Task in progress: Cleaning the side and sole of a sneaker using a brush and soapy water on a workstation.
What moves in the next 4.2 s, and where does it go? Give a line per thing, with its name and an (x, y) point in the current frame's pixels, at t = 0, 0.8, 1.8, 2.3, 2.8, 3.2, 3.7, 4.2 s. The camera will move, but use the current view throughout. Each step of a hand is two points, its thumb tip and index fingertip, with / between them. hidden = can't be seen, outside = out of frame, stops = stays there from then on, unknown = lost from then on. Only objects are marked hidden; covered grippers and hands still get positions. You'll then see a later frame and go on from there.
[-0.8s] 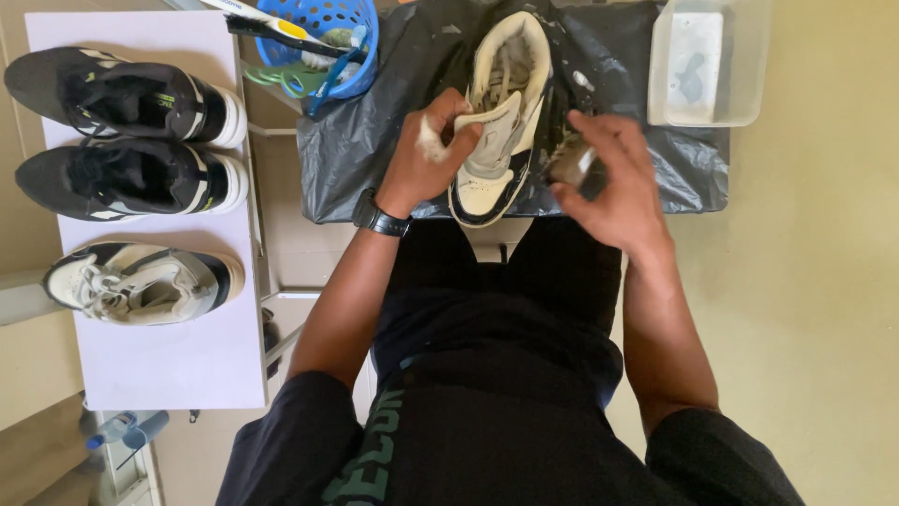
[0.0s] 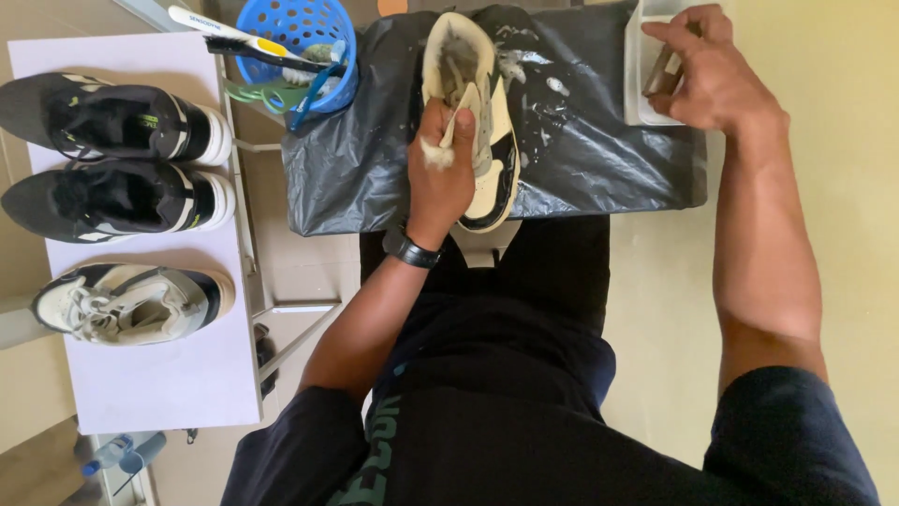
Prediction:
cream and black unlaced sneaker: (471, 122) (472, 119) (468, 99) (470, 139) stops
brown wooden shoe brush: (664, 73) (666, 63) (664, 54) (665, 56) (663, 54) (700, 32) (742, 18) (783, 17)
left hand: (466, 115)/(450, 144) (481, 103)/(476, 77) (483, 120)/(525, 88) (505, 187)/(506, 125) (470, 115)/(461, 82) (466, 111)/(466, 77) stops
right hand: (662, 104)/(653, 27) (650, 74)/(670, 9) (660, 77)/(675, 25) (662, 76)/(672, 28) (663, 72)/(667, 33) (702, 49)/outside (760, 26)/outside (798, 4)/outside

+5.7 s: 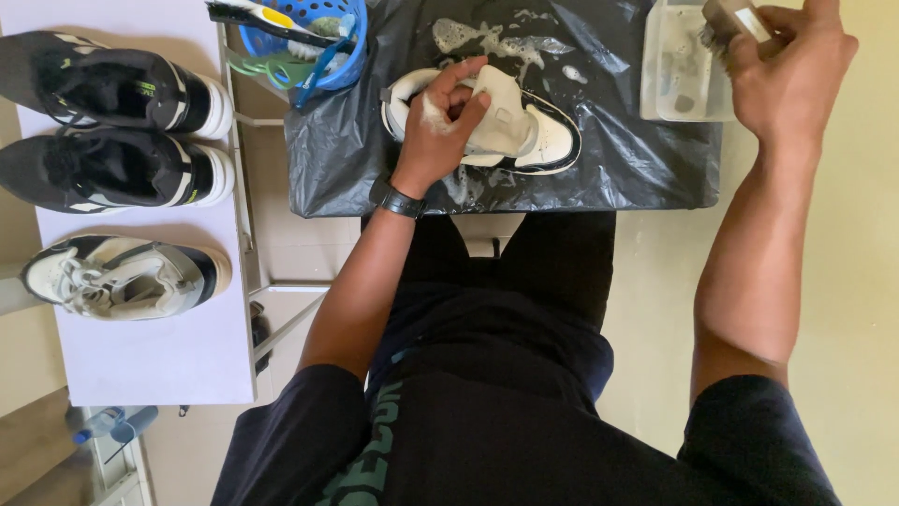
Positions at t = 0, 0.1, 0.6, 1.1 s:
brown wooden shoe brush: (739, 27) (727, 42) (724, 56) (726, 49)
right hand: (751, 40)/(779, 1) (740, 42)/(775, 1) (728, 40)/(765, 18) (748, 36)/(768, 16)

